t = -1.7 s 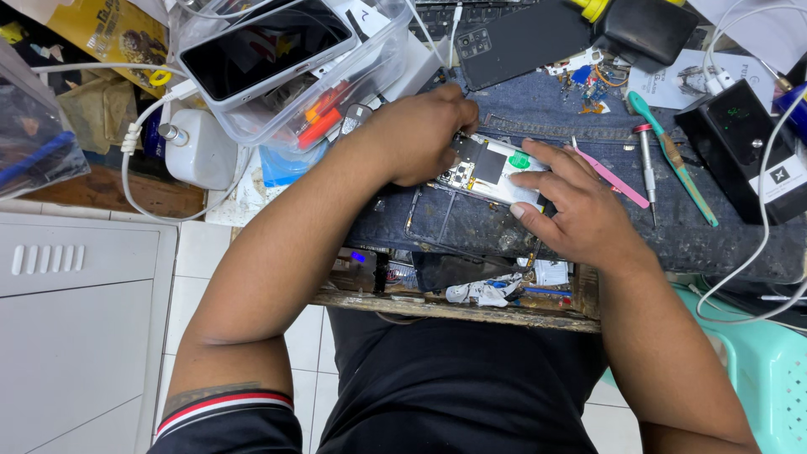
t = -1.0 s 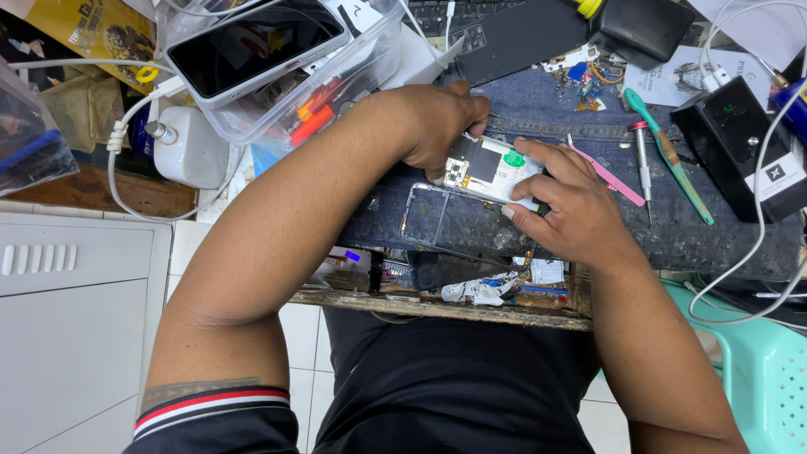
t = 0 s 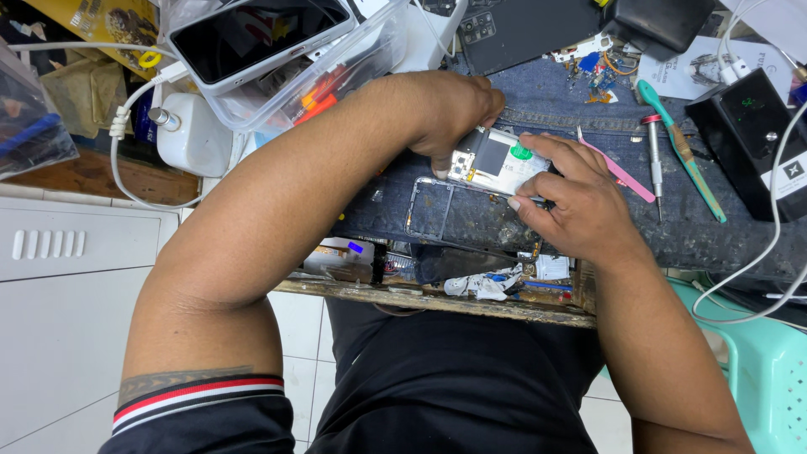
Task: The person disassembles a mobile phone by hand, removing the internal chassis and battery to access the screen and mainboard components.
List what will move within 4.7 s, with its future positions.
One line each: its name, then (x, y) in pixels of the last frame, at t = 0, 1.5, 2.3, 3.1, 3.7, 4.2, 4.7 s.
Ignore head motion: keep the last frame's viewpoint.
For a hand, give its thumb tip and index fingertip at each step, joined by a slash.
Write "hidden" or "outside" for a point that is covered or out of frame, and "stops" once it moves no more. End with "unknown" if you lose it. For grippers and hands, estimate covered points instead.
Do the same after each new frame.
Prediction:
opened phone with exposed battery: (502, 163) (498, 157) (495, 156) (500, 152) (532, 164) (520, 157) (520, 157)
black and silver mainboard cover plate: (474, 156) (446, 137) (433, 132) (407, 123) (502, 147) (503, 74) (558, 17)
left hand: (431, 177)/(483, 122) (442, 177)/(471, 99) (430, 166)/(440, 88) (403, 162)/(422, 78) (495, 200)/(500, 103) (486, 132)/(499, 31) (514, 28)/outside
right hand: (516, 206)/(523, 194) (520, 204)/(529, 193) (522, 204)/(529, 191) (524, 202)/(532, 189) (546, 187)/(563, 165) (582, 255)/(578, 249) (584, 285)/(576, 261)

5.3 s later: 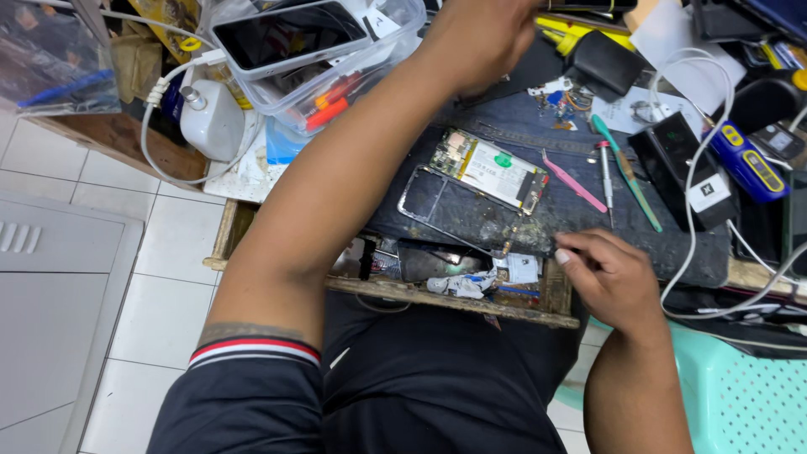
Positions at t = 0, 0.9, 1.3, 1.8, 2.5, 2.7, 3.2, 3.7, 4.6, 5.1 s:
opened phone with exposed battery: (489, 170) (486, 170) (483, 167) (479, 165) (477, 165) (476, 163) (474, 162) (473, 164) (492, 159) (492, 159)
black and silver mainboard cover plate: (510, 62) (488, 63) stops
thin black phone chassis frame: (455, 213) (455, 213) (455, 213) (455, 213) (455, 213) (455, 213) (455, 213) (455, 213) (464, 212) (470, 222)
pink tweezers: (574, 184) (551, 165) (491, 172) (481, 167) (476, 165) (475, 165) (471, 165) (472, 164) (577, 157) (601, 159)
left hand: (530, 25)/(533, 13) (443, 236)/(442, 151) (448, 241)/(443, 150) (448, 244)/(443, 150) (446, 244)/(441, 151) (446, 243)/(442, 151) (444, 246)/(443, 150) (446, 246)/(442, 148) (436, 238)/(444, 156) (433, 248)/(437, 161)
right hand: (563, 256)/(562, 238) (537, 176)/(546, 168) (487, 178)/(488, 169) (479, 174)/(480, 165) (478, 177)/(477, 165) (478, 177)/(478, 164) (477, 176)/(475, 162) (474, 174)/(477, 166) (586, 164)/(591, 156) (603, 167)/(609, 161)

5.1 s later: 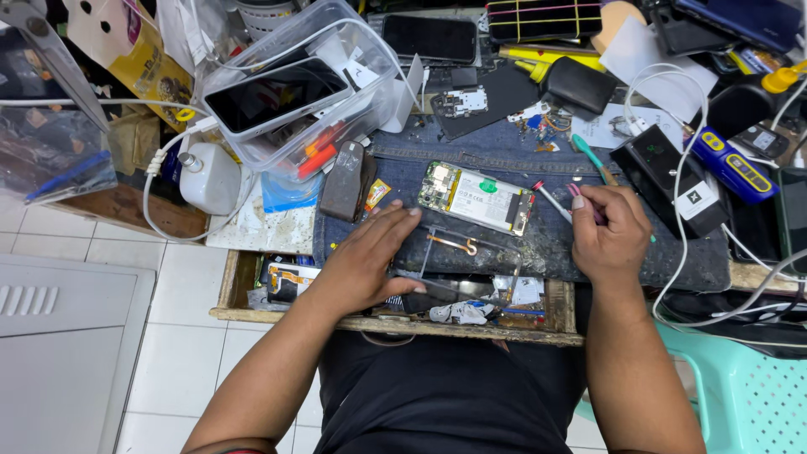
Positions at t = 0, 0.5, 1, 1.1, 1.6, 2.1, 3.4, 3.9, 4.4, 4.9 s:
opened phone with exposed battery: (477, 198) (477, 198) (477, 198) (477, 198) (469, 197) (456, 202) (468, 198) (457, 197) (453, 197) (453, 220)
thin black phone chassis frame: (456, 265) (487, 92) (478, 109) stops
pink tweezers: (575, 192) (579, 185) (560, 186) (563, 190) (578, 211) stops
left hand: (424, 294)/(417, 210) (471, 135)/(463, 42) (406, 191)/(430, 158) (382, 258)/(405, 235) (400, 244)/(423, 239) (429, 178)/(494, 176) (460, 221)/(495, 202) (418, 204)/(487, 189) (416, 201)/(478, 186) (468, 239)/(479, 220)
right hand: (579, 197)/(584, 191) (582, 191)/(588, 187) (552, 210)/(559, 186) (506, 246)/(519, 195) (481, 241)/(502, 167) (484, 235)/(492, 210) (488, 220)/(502, 221) (478, 215)/(486, 200) (480, 215)/(481, 200) (482, 227)/(492, 230)

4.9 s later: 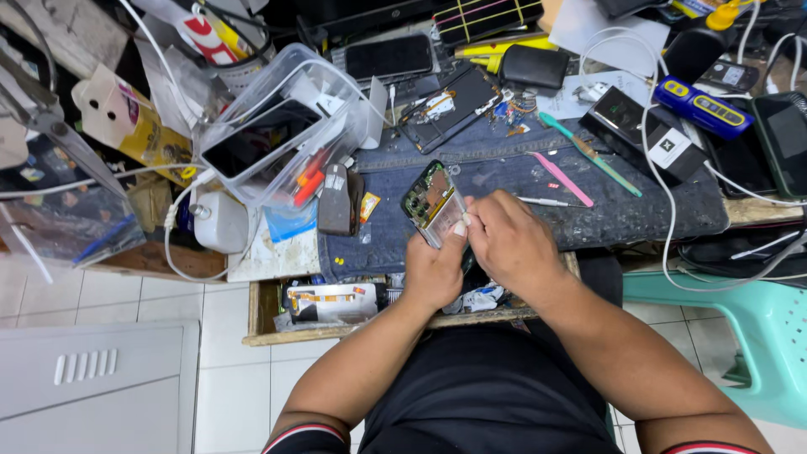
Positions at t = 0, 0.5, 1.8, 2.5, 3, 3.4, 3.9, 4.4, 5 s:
opened phone with exposed battery: (441, 214) (439, 218) (436, 218) (432, 213) (431, 226) (443, 226) (445, 231) (438, 232) (437, 224)
left hand: (460, 228)/(469, 211) (458, 227)/(463, 206) (448, 228)/(462, 204) (444, 223)/(457, 205) (430, 241)/(460, 197) (442, 242)/(474, 213) (438, 237)/(474, 215) (409, 235)/(461, 194) (421, 232)/(465, 201)
right hand: (469, 215)/(479, 216) (469, 222)/(479, 224) (495, 191)/(489, 191) (471, 224)/(479, 220) (477, 232)/(485, 219) (482, 239)/(486, 212) (471, 216)/(478, 194) (469, 206)/(467, 203) (470, 219)/(476, 230)

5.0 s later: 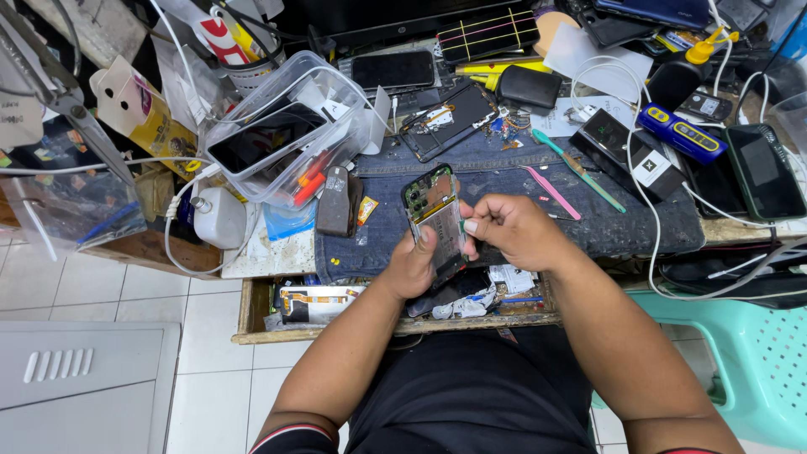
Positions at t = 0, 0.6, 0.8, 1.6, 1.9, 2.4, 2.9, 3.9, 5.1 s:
opened phone with exposed battery: (438, 224) (428, 222) (429, 221) (445, 232) (435, 233) (439, 231) (438, 217) (449, 225) (416, 203)
left hand: (422, 230)/(463, 205) (405, 229)/(441, 183) (394, 238)/(443, 185) (419, 250)/(466, 202) (394, 233)/(463, 190) (415, 235)/(458, 192) (425, 241)/(463, 202) (420, 244)/(471, 212) (372, 192)/(430, 173)
right hand: (468, 223)/(473, 234) (458, 236)/(460, 211) (457, 236)/(460, 228) (474, 221)/(471, 218) (471, 221)/(467, 220) (476, 217)/(474, 216) (455, 236)/(462, 236) (530, 224)/(489, 211) (514, 132)/(524, 101)

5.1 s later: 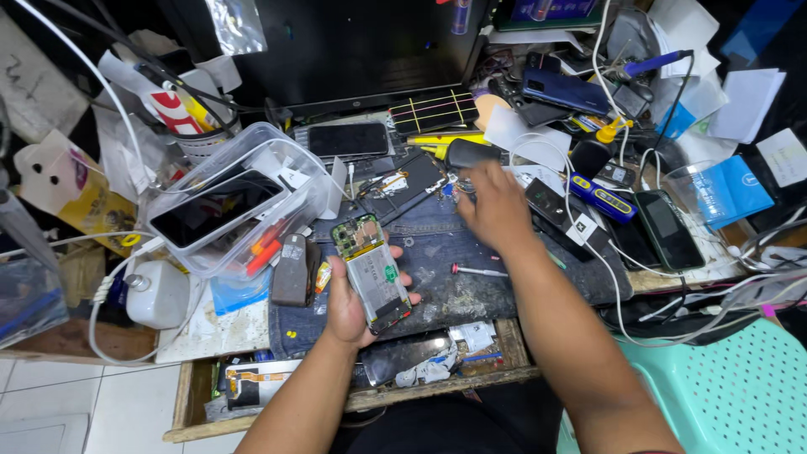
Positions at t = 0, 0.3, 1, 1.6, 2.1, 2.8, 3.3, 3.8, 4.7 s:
black squeeze bottle with yellow nozzle: (472, 154) (468, 160) (446, 265) (434, 270) (424, 271) (412, 290) (423, 291) (422, 310) (465, 312)
left hand: (327, 263)/(384, 241) (319, 268)/(383, 246) (321, 268)/(387, 247) (329, 266)/(393, 249) (334, 267)/(404, 264) (328, 266)/(395, 257) (325, 267)/(387, 248) (325, 269)/(389, 248) (316, 267)/(380, 242)
right hand: (458, 203)/(465, 177) (468, 186)/(471, 145) (466, 285)/(476, 243) (456, 282)/(468, 244) (447, 278)/(460, 241) (437, 293)/(450, 259) (451, 294)/(464, 259) (453, 313)/(464, 277) (490, 313)/(490, 274)

